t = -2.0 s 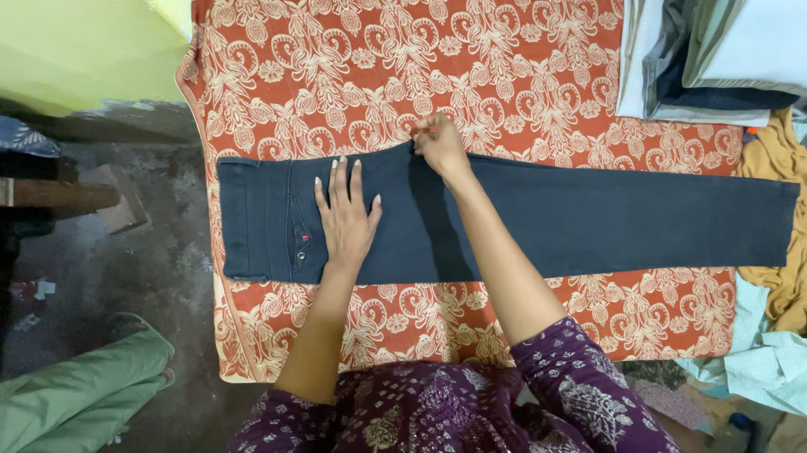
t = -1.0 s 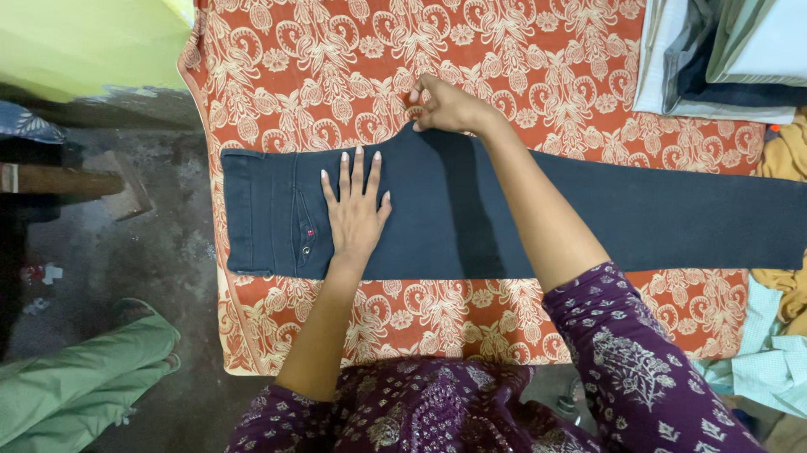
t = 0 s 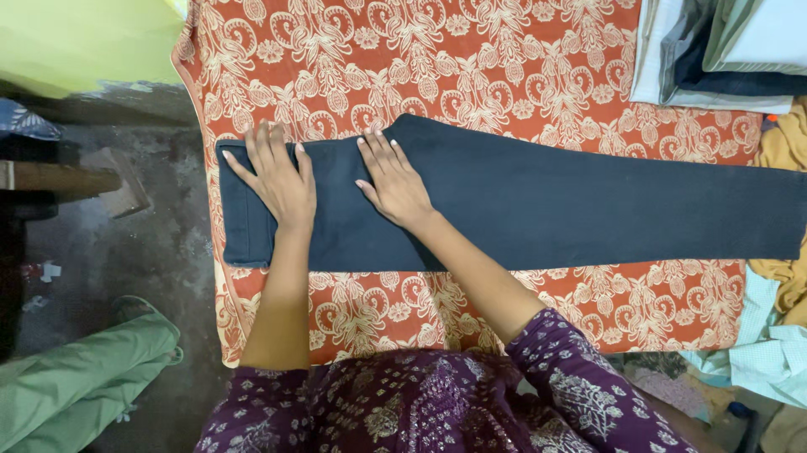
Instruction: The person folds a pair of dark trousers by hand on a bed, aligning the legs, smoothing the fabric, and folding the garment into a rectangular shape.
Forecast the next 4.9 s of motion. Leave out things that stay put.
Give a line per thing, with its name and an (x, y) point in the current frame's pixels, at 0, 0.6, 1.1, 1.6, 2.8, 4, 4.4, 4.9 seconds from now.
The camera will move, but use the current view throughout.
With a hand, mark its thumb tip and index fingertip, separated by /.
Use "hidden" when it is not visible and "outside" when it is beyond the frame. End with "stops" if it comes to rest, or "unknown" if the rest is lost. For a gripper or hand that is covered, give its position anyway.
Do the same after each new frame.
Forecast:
dark navy trousers: (480, 203) (480, 203) (480, 203) (492, 197) (505, 200) (487, 195) (515, 200) (480, 198)
left hand: (300, 147)/(279, 127) (373, 189)/(360, 156) (384, 205)/(373, 176) (443, 258)/(442, 247) (534, 266)/(534, 246) (629, 248)/(652, 219) (631, 245)/(640, 218) (598, 208)/(590, 170)
right hand: (356, 182)/(361, 137) (374, 192)/(381, 160) (534, 227)/(538, 211) (561, 257)/(563, 246) (635, 260)/(638, 253) (803, 193)/outside (803, 197)/outside (646, 202)/(671, 173)

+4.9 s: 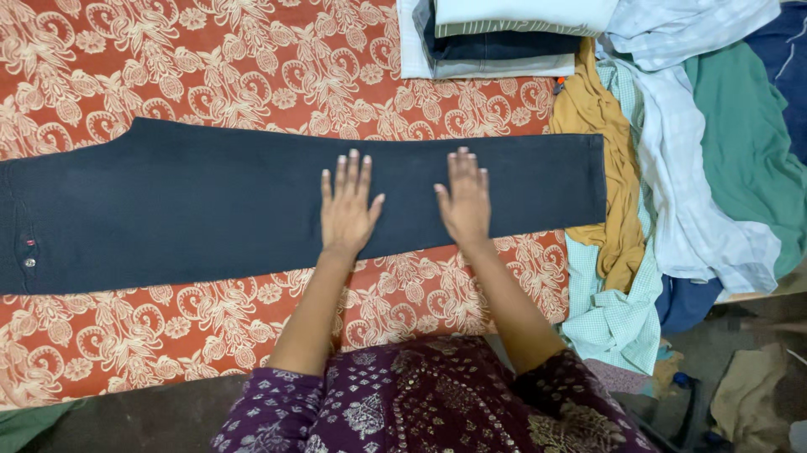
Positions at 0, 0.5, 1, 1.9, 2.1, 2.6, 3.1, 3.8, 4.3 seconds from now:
left hand: (382, 196)/(364, 158) (212, 190)/(168, 163) (194, 200)/(162, 166) (165, 162)/(145, 119) (125, 145)/(75, 108) (152, 207)/(133, 171) (83, 199)/(5, 175) (128, 192)/(77, 153) (166, 224)/(133, 189)
right hand: (437, 184)/(454, 152) (428, 163)/(441, 139) (342, 191)/(351, 163) (166, 164)/(173, 129) (252, 163)/(274, 128) (163, 212)/(150, 174) (311, 189)/(324, 161) (217, 201)/(214, 167) (173, 235)/(167, 207)

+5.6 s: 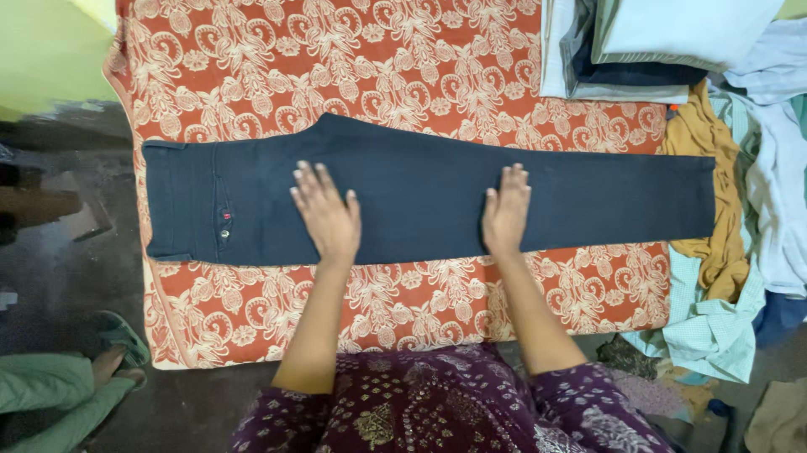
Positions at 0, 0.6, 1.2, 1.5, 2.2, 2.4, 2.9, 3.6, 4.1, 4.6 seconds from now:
left hand: (350, 192)/(315, 167) (375, 197)/(341, 176) (490, 198)/(462, 174) (497, 192)/(480, 164) (491, 177)/(463, 151) (504, 184)/(478, 157) (546, 193)/(525, 161) (563, 195)/(557, 163) (454, 167)/(427, 139) (520, 205)/(508, 172)
right hand: (492, 191)/(510, 167) (561, 197)/(567, 173) (581, 199)/(592, 171) (607, 190)/(620, 164) (670, 192)/(671, 166) (680, 188)/(688, 164) (630, 183)/(657, 158) (566, 194)/(571, 166) (651, 176)/(677, 152) (577, 205)/(593, 176)

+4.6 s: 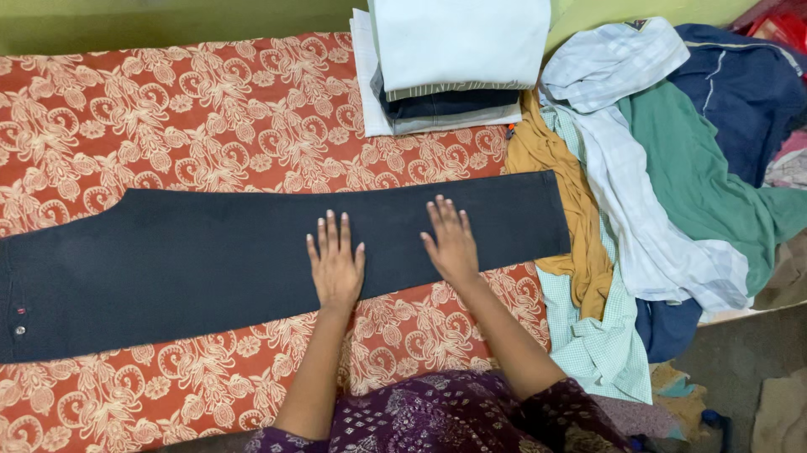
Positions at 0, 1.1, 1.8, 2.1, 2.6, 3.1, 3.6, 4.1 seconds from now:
dark navy trousers: (231, 260) (231, 260) (231, 260) (231, 260) (231, 260) (242, 265) (219, 268) (216, 268)
left hand: (362, 244)/(342, 214) (198, 279)/(155, 264) (165, 287)/(131, 262) (118, 290)/(92, 269) (174, 251)/(144, 217) (170, 213)/(155, 208) (150, 220)/(139, 200) (112, 239)/(71, 210)
right hand: (423, 233)/(432, 202) (453, 240)/(477, 216) (313, 270)/(330, 239) (339, 249)/(354, 227) (239, 254)/(248, 220) (184, 254)/(189, 222) (166, 249)/(158, 214) (289, 220)/(313, 193)

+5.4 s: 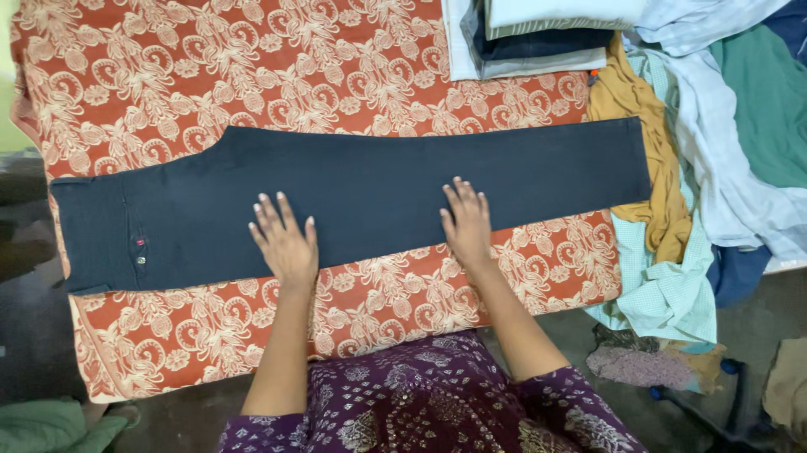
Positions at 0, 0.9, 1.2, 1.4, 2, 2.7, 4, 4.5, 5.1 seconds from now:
dark navy trousers: (324, 200) (324, 200) (332, 199) (332, 200) (342, 197) (322, 203) (316, 207) stops
left hand: (310, 220)/(276, 195) (417, 191)/(396, 165) (449, 199)/(432, 170) (476, 199)/(462, 168) (486, 200)/(472, 168) (519, 163)/(519, 165) (525, 176)/(516, 148) (523, 178)/(507, 150) (527, 173)/(511, 143)
right hand: (443, 210)/(448, 187) (562, 166)/(573, 143) (612, 154)/(633, 138) (607, 155)/(626, 150) (623, 153)/(635, 148) (544, 185)/(539, 169) (528, 174)/(535, 146) (524, 178)/(538, 146) (527, 171)/(542, 139)

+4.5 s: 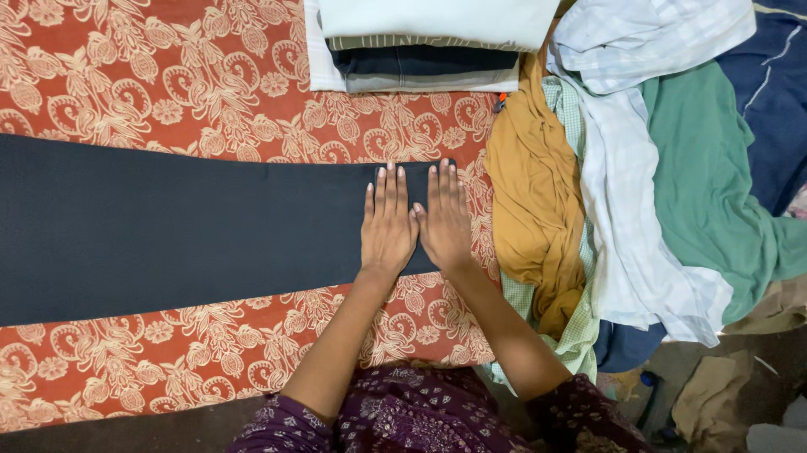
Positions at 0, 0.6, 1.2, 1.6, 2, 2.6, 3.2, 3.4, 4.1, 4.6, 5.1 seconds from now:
left hand: (413, 206)/(396, 171) (417, 201)/(401, 164) (420, 236)/(397, 193) (420, 237)/(397, 194) (420, 236)/(396, 192) (362, 169)/(384, 166) (325, 228)/(319, 196) (323, 230)/(314, 198) (346, 203)/(337, 171) (342, 205)/(312, 170) (345, 202)/(312, 166)
right hand: (416, 205)/(436, 168) (419, 198)/(439, 162) (426, 226)/(455, 197) (427, 224)/(468, 196) (442, 222)/(443, 196) (379, 229)/(391, 177) (381, 212)/(385, 182) (354, 206)/(368, 165) (346, 200)/(352, 163) (342, 205)/(358, 163) (351, 215)/(379, 179)

